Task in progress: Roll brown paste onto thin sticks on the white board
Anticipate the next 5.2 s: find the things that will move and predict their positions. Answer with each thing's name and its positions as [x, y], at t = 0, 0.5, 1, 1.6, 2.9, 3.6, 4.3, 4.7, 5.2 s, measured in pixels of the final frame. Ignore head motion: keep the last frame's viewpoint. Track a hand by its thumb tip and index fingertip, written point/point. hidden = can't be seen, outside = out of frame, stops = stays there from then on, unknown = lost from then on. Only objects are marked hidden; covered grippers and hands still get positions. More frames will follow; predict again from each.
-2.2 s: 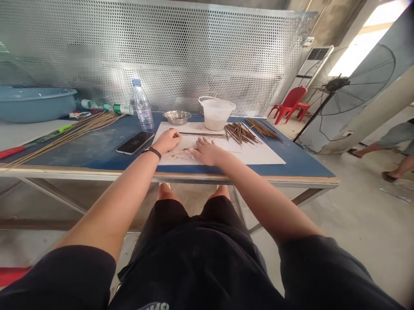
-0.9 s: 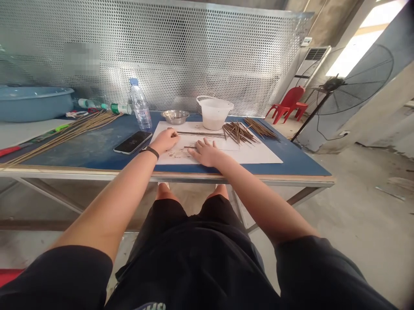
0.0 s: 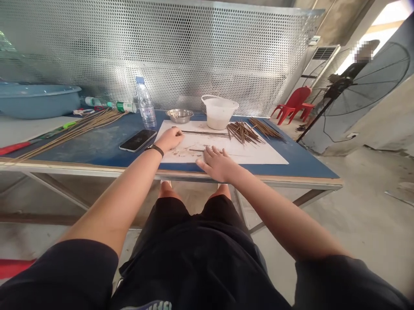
thin stick coated with brown paste: [208, 151] [207, 146] [209, 146] [209, 147] [211, 148] [213, 150] [200, 147] [201, 150] [202, 146]
right hand: [194, 160]/[204, 150] [195, 148]/[200, 143] [193, 146]/[200, 141] [196, 148]/[203, 142] [199, 150]/[207, 143] [218, 149]/[221, 142] [222, 146]/[217, 144] [182, 158]/[194, 147] [185, 146]/[197, 141]

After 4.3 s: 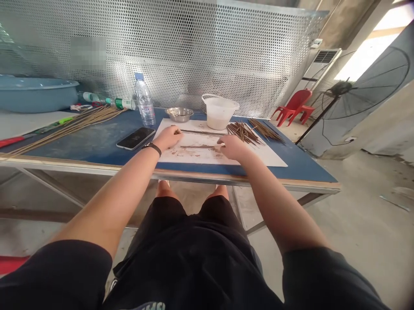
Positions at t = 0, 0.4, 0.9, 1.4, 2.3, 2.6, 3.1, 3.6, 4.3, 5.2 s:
thin stick coated with brown paste: [199, 146] [200, 150] [201, 145] [201, 146] [202, 150] [202, 149] [204, 151] stops
right hand: [221, 147]/[216, 144] [180, 158]/[193, 146] [184, 145]/[196, 140] [185, 148]/[198, 142] [190, 161]/[202, 149] [189, 153]/[203, 145] [193, 165]/[204, 152] [189, 152]/[200, 144] [197, 157]/[201, 147] [197, 159]/[209, 148]

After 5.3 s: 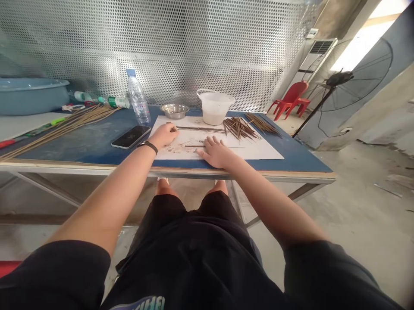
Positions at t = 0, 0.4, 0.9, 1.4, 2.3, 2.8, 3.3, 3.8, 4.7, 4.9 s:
thin stick coated with brown paste: [202, 146] [203, 149] [204, 145] [204, 147] [207, 144] [209, 146] [209, 144] [189, 145] [183, 146] [183, 148]
left hand: [179, 134]/[175, 135] [178, 135]/[175, 135] [179, 135]/[175, 135] [178, 134]/[175, 135] [178, 134]/[175, 135] [179, 135]/[175, 135] [179, 135]/[175, 135] [197, 146]/[192, 135] [198, 153]/[189, 138] [200, 153]/[190, 138]
right hand: [194, 146]/[205, 140] [197, 162]/[207, 148] [197, 146]/[206, 139] [192, 148]/[203, 140] [200, 145]/[205, 139] [204, 151]/[210, 141] [241, 148]/[239, 150] [208, 139]/[213, 144] [220, 127]/[226, 134] [220, 126]/[226, 133]

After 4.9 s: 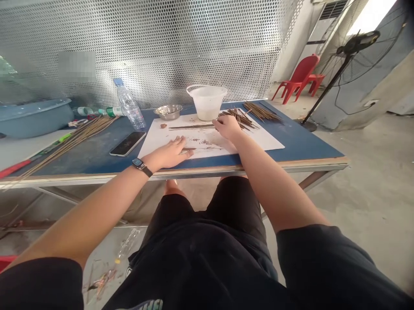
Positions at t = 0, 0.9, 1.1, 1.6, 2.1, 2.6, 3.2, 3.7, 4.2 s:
thin stick coated with brown paste: [179, 149] [185, 138] [187, 138] [191, 140] [188, 135] [185, 137] [182, 138] stops
left hand: [194, 152]/[185, 138] [198, 140]/[197, 131] [200, 136]/[199, 130] [203, 142]/[202, 139] [200, 134]/[203, 135] stops
right hand: [214, 122]/[220, 129] [214, 120]/[220, 128] [208, 135]/[215, 137] [215, 143]/[213, 143] [211, 131]/[214, 134] stops

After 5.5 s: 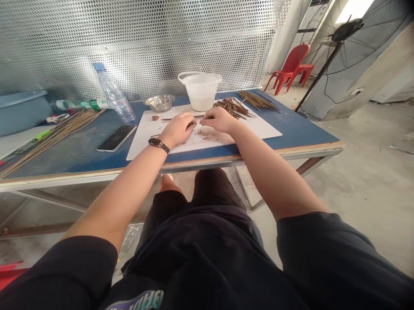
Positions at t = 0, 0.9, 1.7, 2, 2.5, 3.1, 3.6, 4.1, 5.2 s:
left hand: [194, 125]/[197, 128] [192, 127]/[194, 130] [189, 127]/[192, 130] stops
right hand: [201, 123]/[208, 125] [203, 127]/[203, 127] [210, 127]/[212, 127] [216, 113]/[222, 116] [201, 126]/[203, 126] [200, 122]/[206, 123] [199, 125]/[206, 126] [198, 124]/[209, 127] [198, 124]/[204, 123]

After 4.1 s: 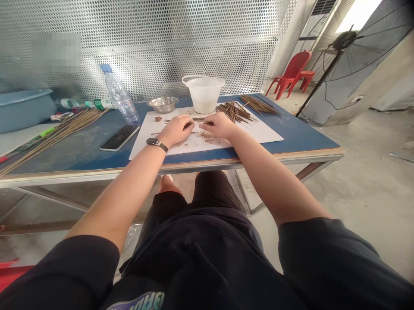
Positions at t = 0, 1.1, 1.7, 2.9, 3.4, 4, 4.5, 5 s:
thin stick coated with brown paste: [174, 130] [175, 131] [173, 129] [160, 138] [160, 141] [160, 139] [160, 144] [162, 140]
left hand: [193, 125]/[192, 130] [193, 126]/[193, 130] [191, 128]/[191, 131] [169, 149]/[166, 132] [164, 154]/[163, 139] [174, 150]/[168, 134] [174, 163]/[168, 143] [182, 157]/[173, 135]
right hand: [200, 126]/[212, 129] [200, 126]/[207, 126] [198, 125]/[206, 126] [195, 147]/[196, 142] [202, 136]/[201, 138] [202, 130]/[206, 133] [198, 119]/[207, 130] [200, 117]/[207, 129]

